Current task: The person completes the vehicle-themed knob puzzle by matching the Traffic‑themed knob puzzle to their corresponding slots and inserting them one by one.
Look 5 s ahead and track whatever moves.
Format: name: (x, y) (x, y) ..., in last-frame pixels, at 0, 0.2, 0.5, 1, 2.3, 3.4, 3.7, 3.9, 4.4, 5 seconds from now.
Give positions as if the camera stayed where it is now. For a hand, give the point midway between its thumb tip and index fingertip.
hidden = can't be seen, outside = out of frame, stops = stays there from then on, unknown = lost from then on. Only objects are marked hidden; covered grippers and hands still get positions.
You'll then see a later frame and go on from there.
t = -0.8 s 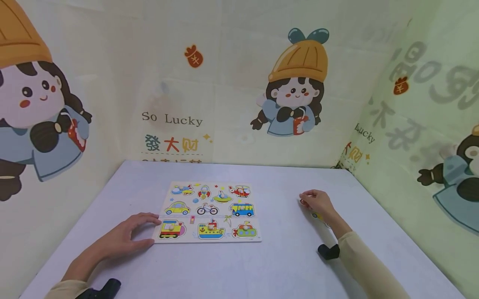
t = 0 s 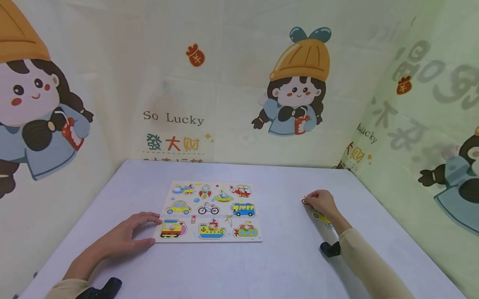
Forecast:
bicycle puzzle piece: (308, 202) (306, 200) (300, 198) (287, 202) (235, 205) (206, 210) stops
right hand: (309, 202) (307, 200) (299, 196) (283, 197) (230, 201) (201, 209) (201, 210) (202, 211) (208, 204) (226, 201)

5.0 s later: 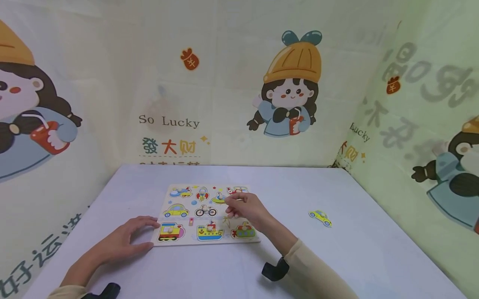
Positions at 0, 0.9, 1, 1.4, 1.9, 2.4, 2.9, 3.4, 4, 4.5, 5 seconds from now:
yellow car puzzle piece: (320, 218) (320, 218) (320, 218) (320, 218) (320, 218) (320, 218) (319, 218) (319, 218) (316, 214) (307, 212) (295, 210)
right hand: (224, 203) (249, 214) (253, 214) (277, 211) (302, 208) (318, 208) (321, 214) (322, 213) (319, 209) (309, 207) (296, 206)

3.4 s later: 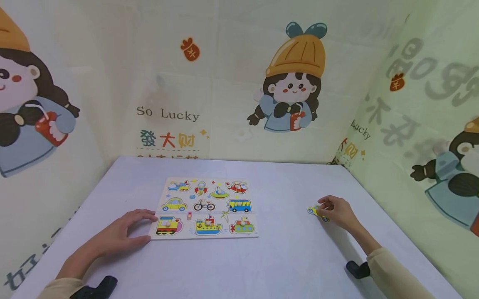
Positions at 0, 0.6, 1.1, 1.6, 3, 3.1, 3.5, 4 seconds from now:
yellow car puzzle piece: (318, 213) (315, 210) (306, 208) (294, 205) (234, 202) (229, 201) (216, 201) (200, 204)
right hand: (320, 210) (318, 205) (308, 203) (295, 202) (234, 198) (230, 198) (216, 200) (199, 202)

